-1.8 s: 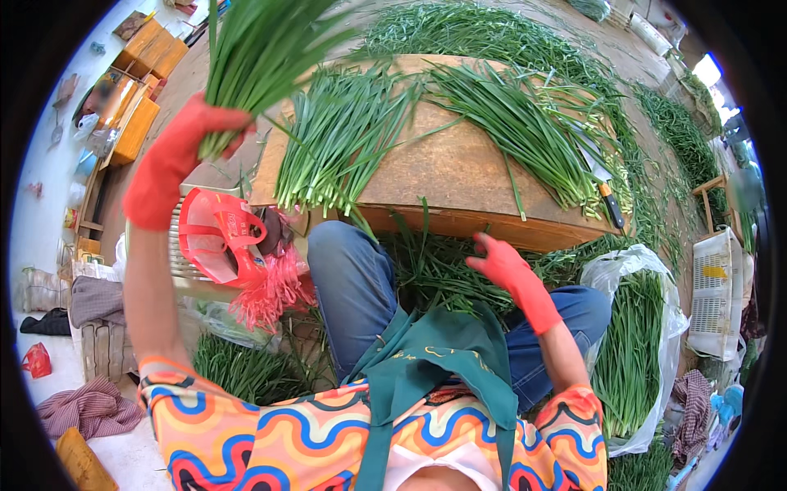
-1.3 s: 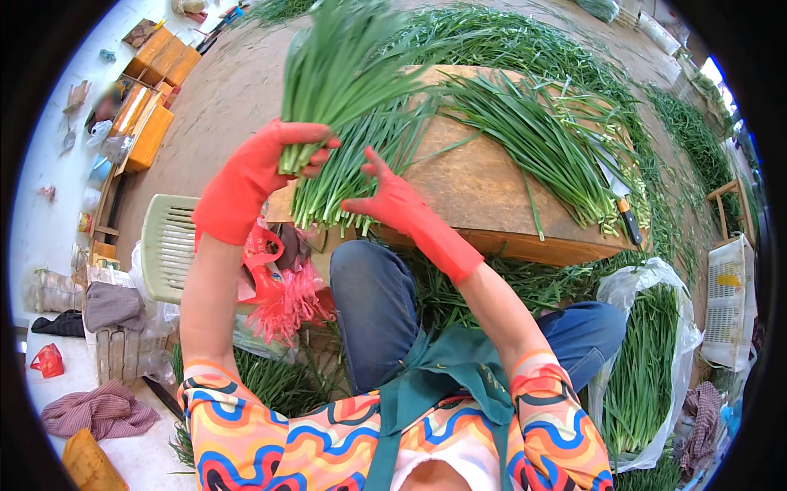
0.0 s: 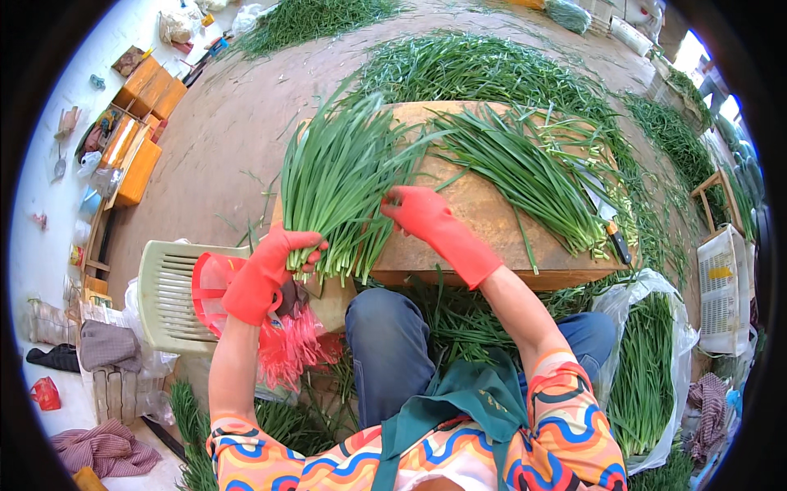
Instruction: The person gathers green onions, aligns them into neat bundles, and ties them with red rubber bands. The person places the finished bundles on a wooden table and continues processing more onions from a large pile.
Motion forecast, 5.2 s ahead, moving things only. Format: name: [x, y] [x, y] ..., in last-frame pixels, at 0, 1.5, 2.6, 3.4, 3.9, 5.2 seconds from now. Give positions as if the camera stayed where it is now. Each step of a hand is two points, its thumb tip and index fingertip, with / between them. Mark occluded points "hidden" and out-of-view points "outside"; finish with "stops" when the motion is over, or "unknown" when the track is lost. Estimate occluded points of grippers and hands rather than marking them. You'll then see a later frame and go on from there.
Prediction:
bunch of green onions: hidden hidden hidden [481, 248] [474, 264] [446, 234]
left hand: [317, 235]/[320, 233] [352, 241]/[302, 202] [384, 218]/[364, 176] [492, 277]/[496, 281] [486, 290]/[492, 290] [475, 275]/[482, 276]
right hand: [382, 212]/[387, 207] [371, 149]/[372, 152] [545, 262]/[553, 260] [533, 268]/[531, 278] [565, 290]/[549, 306] [552, 257]/[555, 259]

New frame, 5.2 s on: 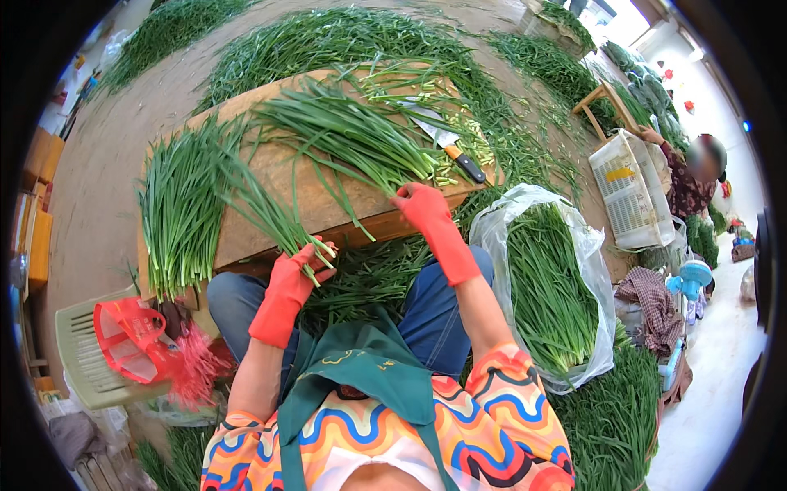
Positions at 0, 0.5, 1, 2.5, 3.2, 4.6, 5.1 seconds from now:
bunch of green onions: [271, 211] [275, 221] [308, 225] [275, 203] [312, 215] [286, 208] [287, 201]
left hand: [309, 241]/[320, 240] [304, 253]/[311, 256] [337, 256]/[348, 255] [298, 244]/[305, 244] [337, 263]/[340, 270] [317, 248]/[327, 256] [325, 248]/[331, 247]
right hand: [392, 199]/[399, 200] [379, 251]/[385, 261] [350, 263]/[355, 270] [380, 198]/[390, 196] [342, 288]/[345, 290] [382, 218]/[391, 214] [346, 243]/[346, 250]

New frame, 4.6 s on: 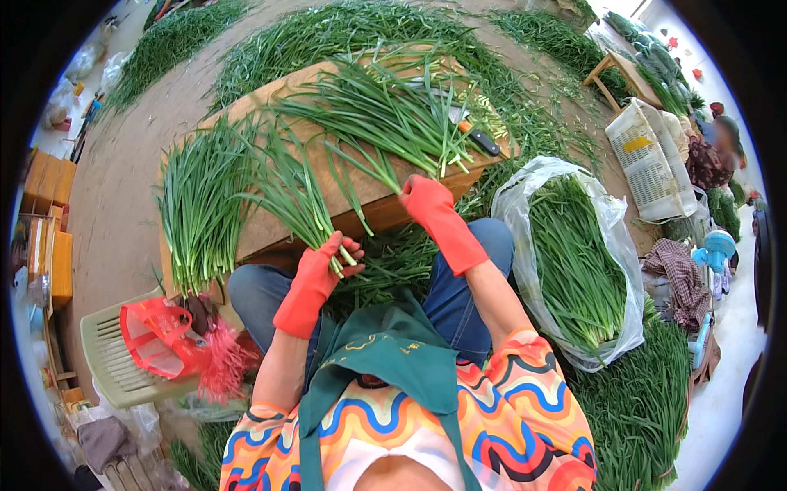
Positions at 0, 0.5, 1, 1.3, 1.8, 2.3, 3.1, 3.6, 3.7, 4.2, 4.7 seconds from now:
bunch of green onions: [299, 196] [300, 190] [303, 198] [308, 204] [293, 194] [324, 201] [239, 188] [330, 201] [297, 192] [331, 188] [328, 194]
left hand: [333, 233]/[344, 240] [341, 232]/[348, 231] [342, 236]/[350, 236] [347, 237]/[357, 238] [330, 222]/[342, 218] [365, 242]/[368, 235] [272, 215]/[279, 220] [366, 246]/[376, 247] [333, 227]/[344, 228] [368, 233]/[380, 230] [369, 237]/[378, 237]
right hand: [396, 198]/[405, 194] [361, 225]/[363, 232] [361, 210]/[366, 214] [385, 232]/[385, 238] [421, 181]/[431, 173] [372, 232]/[374, 235] [386, 236]/[390, 239] [372, 272]/[373, 285] [420, 209]/[421, 214] [378, 257]/[377, 269] [386, 248]/[392, 258]

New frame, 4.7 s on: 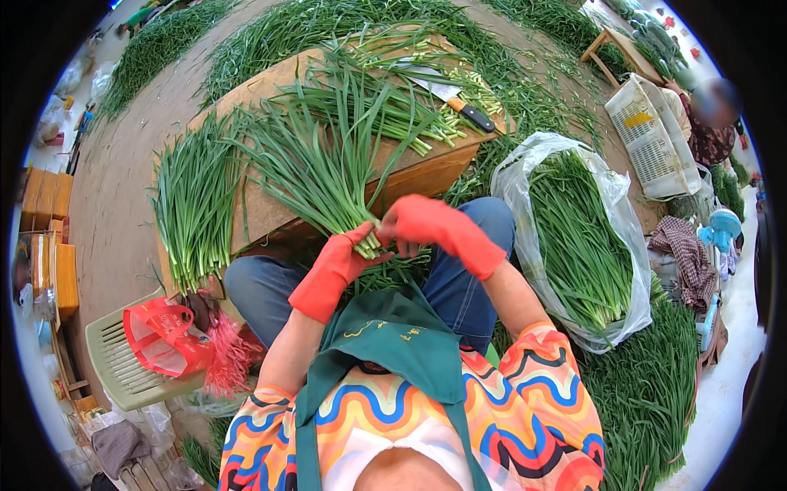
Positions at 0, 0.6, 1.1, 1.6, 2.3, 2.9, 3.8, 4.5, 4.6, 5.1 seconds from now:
bunch of green onions: [322, 179] [283, 179] [316, 176] [318, 170] [300, 167] [308, 160] [315, 167] [223, 174] [226, 161] [273, 140]
left hand: [366, 221]/[376, 221] [316, 216]/[326, 214] [353, 216]/[367, 212] [361, 216]/[368, 209] [337, 203]/[346, 200] [350, 202]/[357, 199] [368, 235]/[369, 232] [242, 236]/[258, 206] [250, 215]/[269, 188] [304, 180]/[315, 169]
right hand: [383, 231]/[390, 241] [376, 186]/[381, 194] [368, 203]/[377, 212] [371, 201]/[373, 206] [423, 154]/[432, 149] [386, 164]/[388, 161] [336, 217]/[335, 207] [391, 214]/[404, 196] [344, 211]/[364, 210] [437, 143]/[450, 142]

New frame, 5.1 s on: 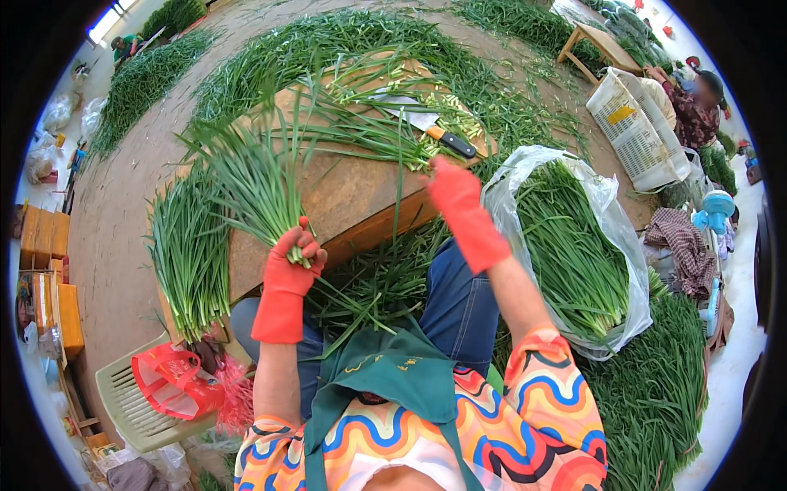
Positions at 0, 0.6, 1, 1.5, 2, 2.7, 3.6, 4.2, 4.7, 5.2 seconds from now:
bunch of green onions: [261, 190] [279, 214] [286, 217] [304, 208] [296, 202] [305, 198] [317, 201] [236, 152] [284, 134] [331, 238]
left hand: [294, 228]/[303, 216] [315, 255]/[316, 245] [327, 264]/[331, 259] [336, 262]/[346, 260] [340, 246]/[344, 229] [348, 246]/[354, 239] [361, 257]/[366, 252] [247, 200]/[271, 188] [308, 201]/[315, 206] [370, 326]/[385, 316]
right hand: [422, 177]/[435, 174] [374, 238]/[370, 215] [324, 250]/[325, 243] [360, 218]/[359, 214] [416, 169]/[423, 161] [365, 255]/[370, 266] [364, 254]/[373, 257] [287, 265]/[285, 247] [343, 227]/[347, 219] [350, 251]/[317, 251]

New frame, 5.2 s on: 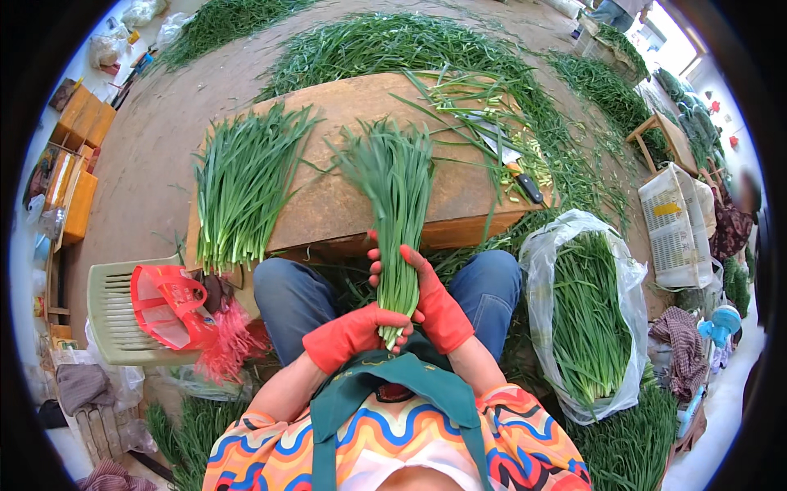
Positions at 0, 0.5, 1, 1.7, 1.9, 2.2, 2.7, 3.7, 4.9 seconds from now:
bunch of green onions: [397, 227] [427, 212] [395, 229] [400, 234] [367, 200] [337, 188] [220, 142] [347, 145] [246, 187]
left hand: [406, 321]/[419, 316] [389, 297]/[381, 256] [377, 315]/[373, 303] [376, 329]/[387, 313] [354, 290]/[368, 272] [323, 255]/[338, 243] [219, 190]/[225, 193] [199, 213]/[192, 198] [207, 191]/[221, 191]
right hand: [412, 245]/[376, 235] [436, 206]/[419, 195] [556, 129]/[560, 125] [475, 149]/[477, 146] [472, 140]/[485, 118] [355, 256]/[355, 237] [371, 304]/[365, 290] [314, 170]/[316, 170] [287, 201]/[305, 208]

